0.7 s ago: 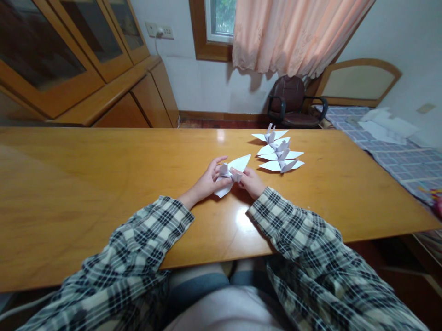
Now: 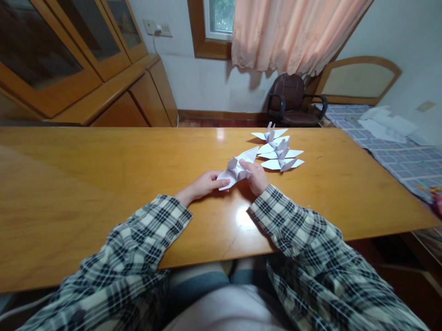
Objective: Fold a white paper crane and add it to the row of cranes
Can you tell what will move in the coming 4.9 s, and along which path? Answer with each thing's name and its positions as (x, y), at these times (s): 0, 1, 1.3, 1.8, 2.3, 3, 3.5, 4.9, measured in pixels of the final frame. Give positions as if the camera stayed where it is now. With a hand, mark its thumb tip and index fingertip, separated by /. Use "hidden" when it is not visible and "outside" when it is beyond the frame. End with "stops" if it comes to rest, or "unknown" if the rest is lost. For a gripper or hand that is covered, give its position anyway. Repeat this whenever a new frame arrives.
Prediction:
white paper crane: (236, 170) (237, 167) (237, 167) (263, 175) (286, 178) stops
left hand: (230, 183)/(227, 187) (229, 178)/(228, 181) (230, 177)/(228, 181) (211, 159)/(213, 171) (210, 161)/(212, 172) (204, 172)/(206, 169) (213, 179)/(205, 156) unknown
right hand: (241, 160)/(240, 170) (247, 155)/(247, 173) (245, 156)/(246, 173) (274, 171)/(276, 186) (294, 175)/(293, 186) (317, 166)/(332, 154) (224, 185)/(231, 163) unknown

